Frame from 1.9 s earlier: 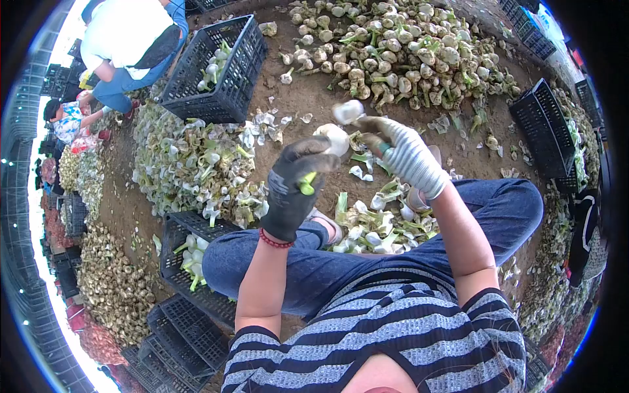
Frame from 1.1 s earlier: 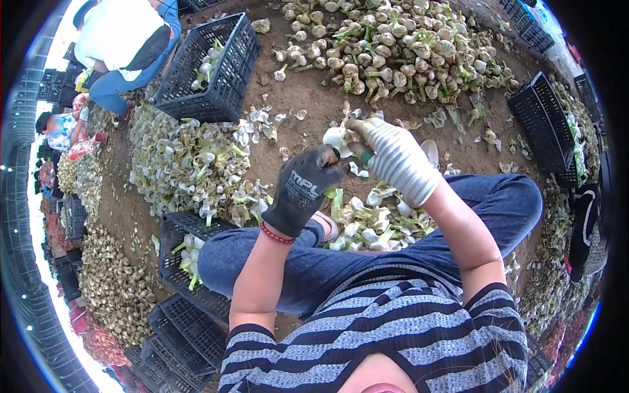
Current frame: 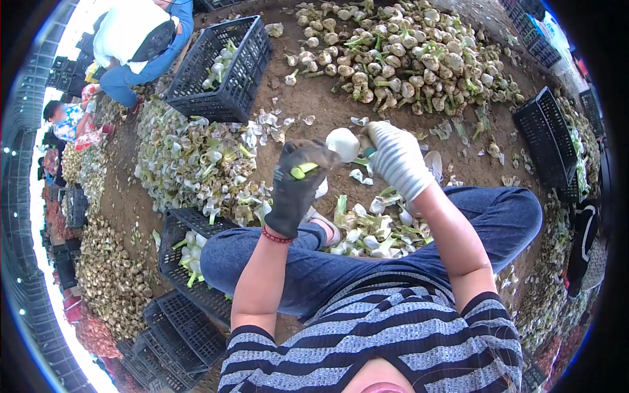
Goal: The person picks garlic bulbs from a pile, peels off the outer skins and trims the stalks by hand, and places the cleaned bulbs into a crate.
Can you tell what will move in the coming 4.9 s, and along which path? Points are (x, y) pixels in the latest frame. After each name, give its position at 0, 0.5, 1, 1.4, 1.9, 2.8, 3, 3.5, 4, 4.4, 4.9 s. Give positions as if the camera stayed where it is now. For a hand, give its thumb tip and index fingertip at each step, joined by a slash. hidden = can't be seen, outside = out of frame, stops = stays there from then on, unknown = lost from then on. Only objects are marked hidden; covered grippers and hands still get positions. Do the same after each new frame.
white garlic bulb with green stalk: (342, 145) (339, 144) (175, 256) hidden hidden hidden hidden hidden hidden hidden hidden
small white garlic bulb: (320, 187) (318, 185) (187, 289) (217, 289) (195, 181) hidden hidden hidden hidden hidden hidden
left hand: (333, 168)/(330, 159) (327, 165)/(326, 156) (176, 274)/(169, 267) (201, 291)/(204, 280) (178, 172)/(187, 167) (291, 159)/(292, 152) (287, 167)/(289, 160) (264, 200)/(270, 188) (255, 214)/(261, 207) (251, 163)/(239, 141) (387, 177)/(385, 166)
right hand: (365, 138)/(368, 133) (359, 140)/(366, 135) (390, 163)/(384, 151) (411, 159)/(408, 150) (415, 169)/(410, 159) (546, 228)/(556, 210) (541, 234)/(547, 217) (552, 264)/(556, 251) (549, 263)/(554, 250) (513, 246)/(516, 240) (465, 225)/(468, 225)

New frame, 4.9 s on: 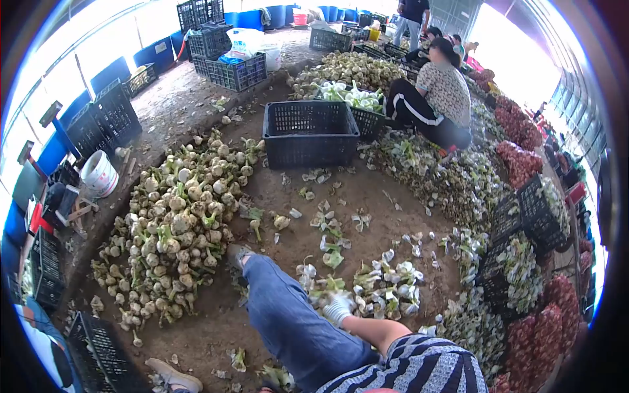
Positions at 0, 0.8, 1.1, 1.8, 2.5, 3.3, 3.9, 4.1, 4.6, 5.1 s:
garlic bulb with green stalk: hidden hidden hidden hidden (155, 279) (155, 306) (169, 309) (174, 310) (172, 305) (173, 299)
left hand: (245, 345)/(237, 339) (257, 344)/(254, 339) (213, 352)/(213, 346) (143, 310)/(151, 313) (153, 288)/(153, 280) (170, 307)/(145, 299) (173, 308)/(163, 301) (179, 308)/(173, 303) (169, 310)/(163, 305) (176, 312)/(169, 305)
right hand: (323, 302)/(327, 295) (361, 330)/(362, 324) (395, 360)/(392, 355) (208, 264)/(213, 255) (163, 284)/(151, 269) (154, 295)/(154, 295) (181, 306)/(179, 305) (187, 308)/(186, 305) (233, 274)/(234, 269) (186, 290)/(181, 285)

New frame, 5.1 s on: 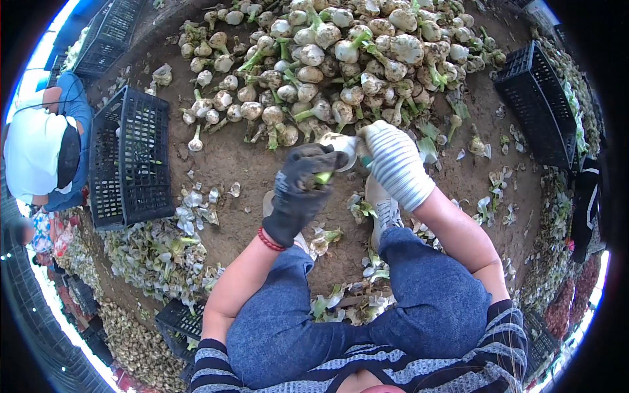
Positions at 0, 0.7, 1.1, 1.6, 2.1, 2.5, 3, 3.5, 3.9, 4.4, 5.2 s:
garlic bulb with green stalk: (339, 151) (322, 142) (320, 149) (320, 144) (328, 151) (329, 150) (333, 158) (304, 180) (331, 177) (312, 171) (310, 195)
large garlic bulb with thick stalk: (406, 48) (406, 48) (406, 48) (406, 48) (406, 48) (406, 48) (406, 48) (408, 46) (384, 60) (323, 142) (320, 149)
left hand: (332, 177)/(331, 162) (311, 175)/(321, 160) (308, 174)/(298, 170) (317, 177)/(328, 175) (321, 180)/(326, 179) (323, 175)/(330, 174) (306, 170)/(306, 154) (285, 154)/(309, 146) (328, 143)/(327, 118) (341, 163)/(306, 114) (295, 155)/(314, 139)
right hand: (368, 149)/(366, 138) (339, 151)/(337, 134) (400, 153)/(413, 148) (342, 152)/(342, 138) (353, 158)/(356, 148) (349, 155)/(355, 148) (366, 174)/(355, 132) (400, 55)/(412, 39) (383, 80)/(396, 48) (342, 123)/(336, 115) (348, 141)/(341, 136)

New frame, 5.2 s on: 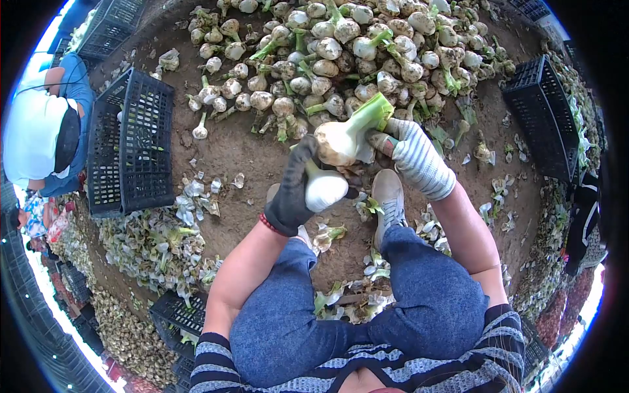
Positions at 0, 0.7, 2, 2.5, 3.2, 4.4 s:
garlic bulb with green stalk: (325, 191) (339, 188) (333, 209) (334, 196) (350, 201) hidden
large garlic bulb with thick stalk: (337, 143) (368, 150) (393, 167) (387, 154) (386, 157) (391, 170)
left hand: (314, 148)/(331, 133) (346, 160)/(341, 144) (352, 187)/(363, 184) (354, 181)/(362, 177) (361, 184)/(375, 174) (366, 196)/(372, 195)
right hand: (369, 138)/(361, 133) (431, 151)/(435, 140) (429, 154)/(429, 149) (407, 163)/(409, 154) (396, 159)/(395, 143) (407, 156)/(403, 144)

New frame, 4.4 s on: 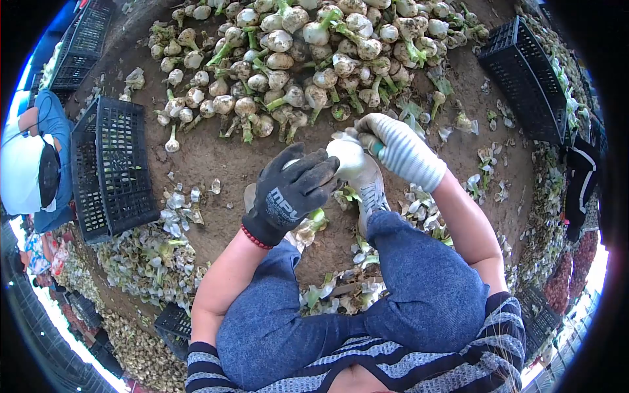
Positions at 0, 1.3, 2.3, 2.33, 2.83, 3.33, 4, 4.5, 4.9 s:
large garlic bulb with thick stalk: (345, 157) (181, 361) hidden hidden hidden hidden hidden hidden hidden
greenish garlic bulb with stalk: hidden hidden hidden hidden (267, 118) (249, 165) outside outside (386, 385)
black plastic crate of peeled garlic: (174, 329) (174, 329) (209, 341) (206, 335) (204, 289) (203, 300) stops
left hand: (326, 188)/(330, 186) (198, 373)/(190, 371) (206, 309)/(210, 301) (201, 300)/(205, 293) (153, 246)/(164, 235) (188, 236)/(171, 208) outside (387, 392)/outside (397, 366)/(376, 365)
right hand: (369, 139)/(364, 127) (459, 210)/(454, 200) (428, 184)/(422, 175) (425, 177)/(420, 164) (273, 119)/(263, 113) (264, 163)/(263, 151) outside (409, 383)/(410, 358) outside/(405, 392)

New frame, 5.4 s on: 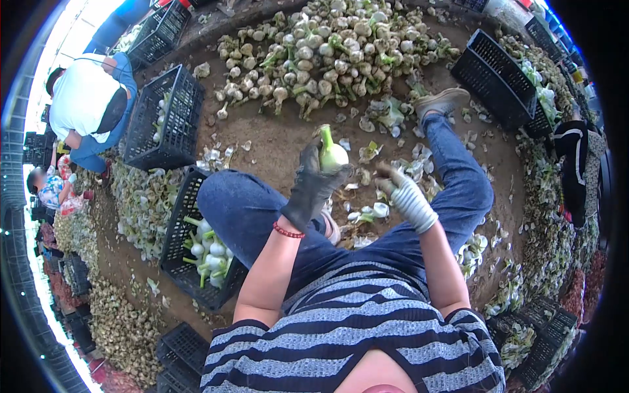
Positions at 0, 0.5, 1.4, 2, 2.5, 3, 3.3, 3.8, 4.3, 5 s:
greenish garlic bulb with stalk: (333, 156) (334, 169) (351, 158) (359, 150) (353, 143) (352, 139) (348, 135) (344, 135) (355, 144) (371, 150)
left hand: (346, 169)/(323, 137) (351, 183)/(327, 147) (350, 151)/(347, 147) (359, 172)/(358, 154) (339, 164)/(340, 150) (344, 163)/(349, 152) (338, 159)/(341, 154) (335, 152)/(331, 143) (365, 162)/(349, 121) (377, 168)/(363, 130)
right hand: (380, 185)/(380, 169) (342, 156)/(340, 151) (371, 163)/(363, 158) (375, 159)/(374, 145) (389, 151)/(388, 137) (370, 139)/(373, 135) (368, 142)/(369, 128) (353, 145)/(354, 127) (380, 138)/(371, 126) (389, 149)/(387, 144)

